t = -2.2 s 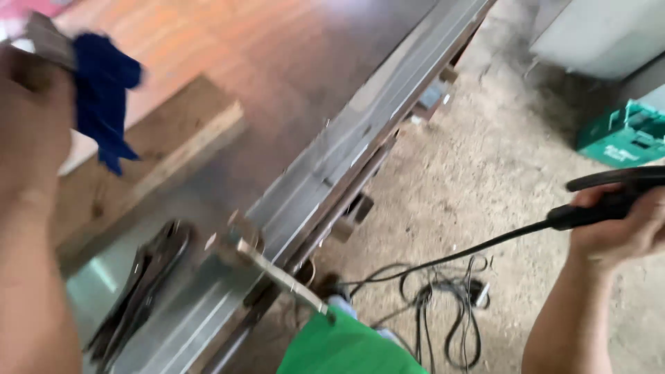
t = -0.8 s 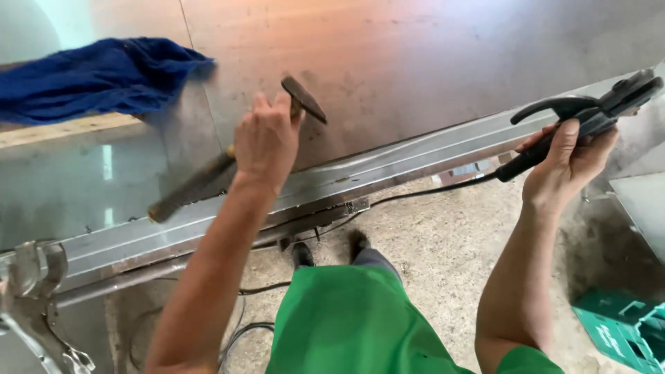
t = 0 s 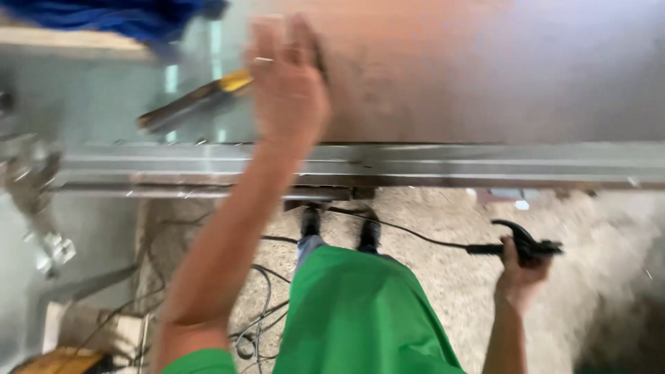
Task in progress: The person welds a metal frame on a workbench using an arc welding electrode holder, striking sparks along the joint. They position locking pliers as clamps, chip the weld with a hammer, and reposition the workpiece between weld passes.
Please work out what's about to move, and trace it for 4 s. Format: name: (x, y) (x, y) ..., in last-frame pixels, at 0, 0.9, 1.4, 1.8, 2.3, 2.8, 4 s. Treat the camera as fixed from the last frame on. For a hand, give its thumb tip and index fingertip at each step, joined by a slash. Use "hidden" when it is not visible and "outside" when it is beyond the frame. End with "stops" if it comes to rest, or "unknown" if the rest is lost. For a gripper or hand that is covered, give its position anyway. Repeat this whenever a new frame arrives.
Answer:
black welding electrode holder with rod: (522, 247) (490, 215) (326, 235) (302, 268) (299, 321) (319, 316) (291, 300)
black locking pliers: outside outside outside (84, 155) (245, 213) (298, 215) (293, 204)
left hand: (312, 66)/(296, 19) (294, 89)/(272, 50) outside unknown
right hand: (509, 242)/(535, 236) (479, 214)/(487, 207) (317, 233)/(329, 220) (293, 273)/(316, 245) (272, 308)/(281, 295) (296, 297)/(307, 304) (267, 280)/(277, 288)

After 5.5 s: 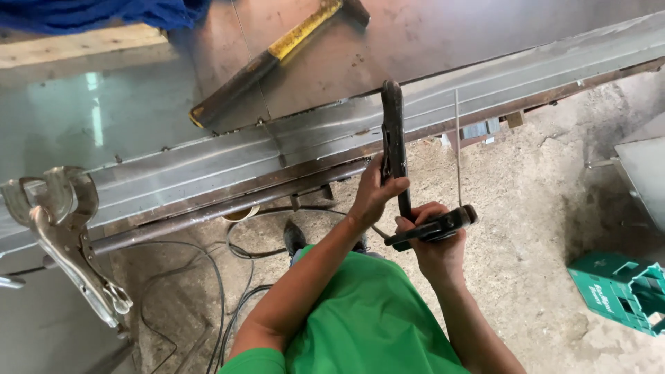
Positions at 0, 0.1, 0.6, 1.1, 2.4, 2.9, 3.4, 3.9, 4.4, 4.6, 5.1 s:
black welding electrode holder with rod: (434, 228) (432, 229) (424, 222) (420, 222) (426, 226) (418, 230) (414, 222) (419, 229) (417, 227) (419, 227) (438, 230)
black locking pliers: (396, 148) (386, 154) (385, 150) (383, 149) (379, 153) stops
left hand: (406, 182)/(401, 164) (400, 186)/(393, 164) (400, 179)/(397, 166) (406, 186)/(394, 167) (407, 184)/(393, 171) (402, 184)/(390, 173) (398, 185)/(391, 174) (407, 185)/(390, 173) (413, 185)/(394, 172) stops
right hand: (402, 224)/(417, 223) (399, 226)/(414, 225) (396, 219)/(409, 219) (394, 219)/(406, 218) (399, 228)/(411, 219) (392, 230)/(410, 225) (390, 232)/(399, 221) (394, 236)/(412, 222) (390, 232)/(412, 223) (392, 233)/(413, 223) (409, 231)/(424, 226)

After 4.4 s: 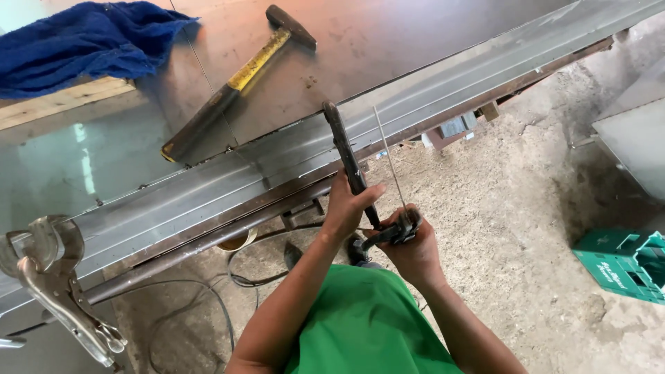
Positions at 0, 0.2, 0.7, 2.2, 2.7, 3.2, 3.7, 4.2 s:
black welding electrode holder with rod: (395, 229) (396, 229) (416, 228) (322, 260) (138, 333) (97, 328) (217, 318) (337, 223)
silver U-jaw locking clamp: (60, 289) (60, 289) (60, 289) (89, 287) (108, 275) (107, 261) (216, 242) (303, 178)
left hand: (383, 189)/(366, 180) (379, 188)/(367, 179) (375, 179)/(366, 180) (79, 334)/(120, 300) (96, 325)/(126, 310) (116, 315)/(142, 275) (230, 279)/(251, 267) (314, 235)/(310, 189)
right hand: (370, 238)/(390, 226) (372, 238)/(390, 225) (389, 234)/(403, 227) (303, 288)/(308, 271) (135, 369)/(118, 339) (107, 349)/(60, 312) (200, 316)/(181, 295) (309, 238)/(322, 207)

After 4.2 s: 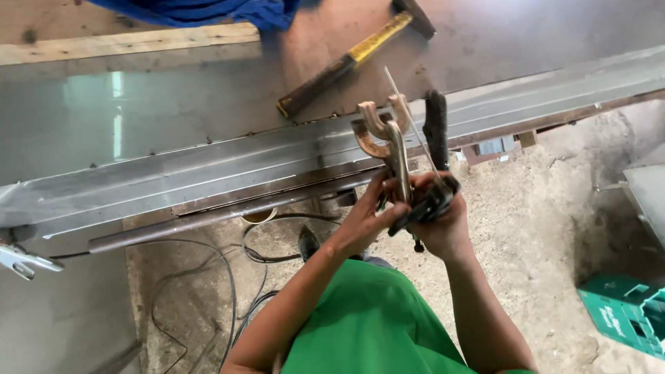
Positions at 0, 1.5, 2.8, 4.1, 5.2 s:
black welding electrode holder with rod: (429, 204) (440, 221) (457, 243) (493, 248) (363, 294)
left hand: (405, 211)/(398, 168) (419, 184)/(404, 169) (404, 178)/(402, 178) (419, 161)/(406, 182) (347, 118)/(351, 126)
right hand: (396, 213)/(417, 186) (414, 235)/(429, 219) (432, 248)/(445, 242) (466, 259)/(482, 247) (331, 293)/(347, 294)

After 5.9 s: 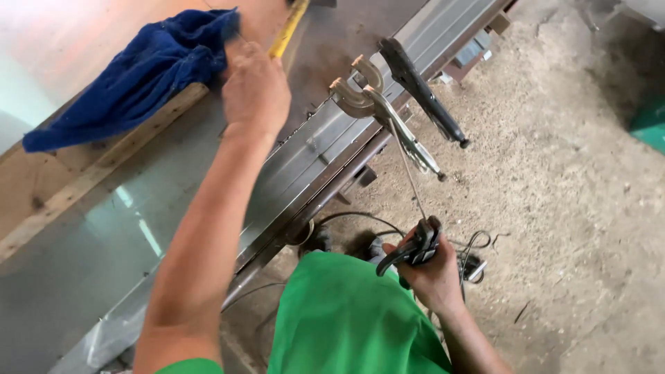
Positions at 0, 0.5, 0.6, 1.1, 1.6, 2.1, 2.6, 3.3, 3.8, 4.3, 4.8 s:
hammer with yellow and black handle: (272, 60) (246, 125) (251, 135) (233, 141) (212, 152) stops
black welding electrode holder with rod: (418, 246) (399, 256) (398, 256) (398, 248) (382, 221) (370, 216) (365, 202) (364, 199) (377, 198) (375, 190) (377, 195)
left hand: (278, 57)/(261, 46) (259, 136)/(254, 128) (261, 140)/(253, 133) (244, 145)/(234, 121) (312, 216)/(263, 155) (341, 230)/(282, 157) (334, 216)/(279, 153) (332, 212)/(278, 154) (341, 223)/(282, 153) (338, 217)/(281, 157) (342, 222)/(283, 158)
right hand: (390, 252)/(406, 240) (372, 258)/(387, 253) (366, 260)/(386, 254) (375, 270)/(391, 240) (372, 240)/(393, 208) (357, 230)/(384, 201) (350, 216)/(377, 186) (349, 212)/(374, 184) (363, 210)/(388, 182) (360, 199)/(387, 177) (360, 202)/(387, 183)

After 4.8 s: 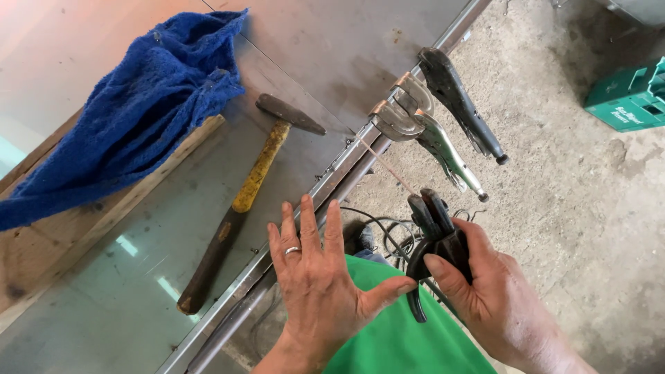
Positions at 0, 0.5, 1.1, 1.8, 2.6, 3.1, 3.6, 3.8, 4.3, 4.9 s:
black welding electrode holder with rod: (439, 243) (439, 241) (438, 239) (433, 234) (432, 233) (447, 236) (448, 246) (437, 239) (429, 230) (427, 229)
left hand: (411, 282)/(326, 207) (410, 282)/(325, 208) (410, 280)/(326, 206) (406, 274)/(324, 206) (404, 272)/(324, 206) (405, 271)/(330, 207) (364, 210)/(330, 188) (416, 254)/(347, 199) (414, 266)/(332, 204) (409, 262)/(331, 203)
right hand: (428, 257)/(442, 224) (431, 260)/(442, 229) (432, 257)/(439, 230) (422, 252)/(439, 216) (427, 250)/(433, 214) (443, 258)/(448, 229) (444, 266)/(446, 235) (437, 260)/(435, 229) (428, 250)/(428, 221) (425, 248)/(425, 221)

